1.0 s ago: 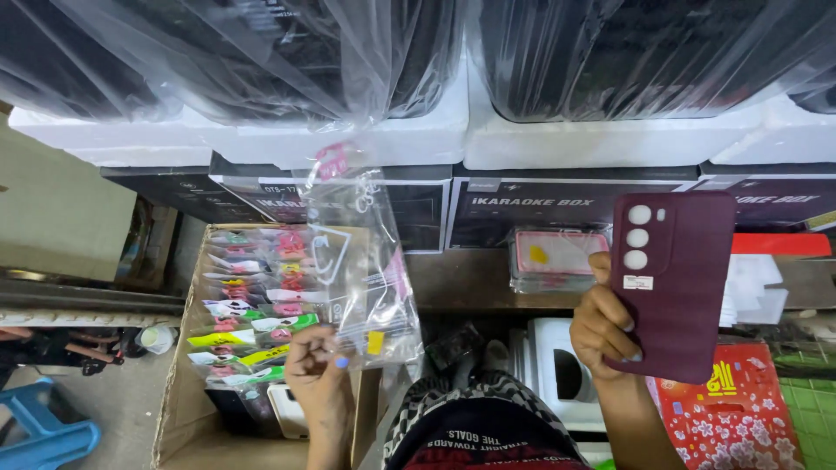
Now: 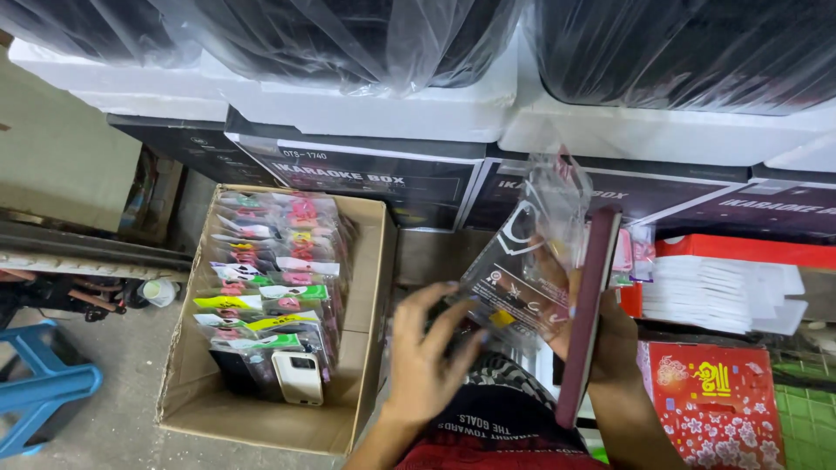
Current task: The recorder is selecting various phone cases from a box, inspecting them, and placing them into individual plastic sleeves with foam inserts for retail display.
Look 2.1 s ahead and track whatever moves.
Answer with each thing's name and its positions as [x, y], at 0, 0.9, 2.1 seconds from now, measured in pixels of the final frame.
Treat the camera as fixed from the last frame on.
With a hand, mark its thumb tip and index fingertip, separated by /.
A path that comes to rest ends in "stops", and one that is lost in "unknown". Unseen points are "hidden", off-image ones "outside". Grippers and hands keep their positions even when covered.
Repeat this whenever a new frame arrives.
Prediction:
maroon phone case: [588, 316] [573, 296] [563, 307]
clear plastic sleeve: [525, 261] [526, 274] [503, 276]
small yellow sticker: [502, 317] [509, 376] [469, 390]
left hand: [475, 333]/[463, 300] [511, 375]/[484, 370] [467, 375]/[478, 327]
right hand: [605, 291]/[570, 277] [593, 278]/[561, 292] [583, 280]/[532, 252]

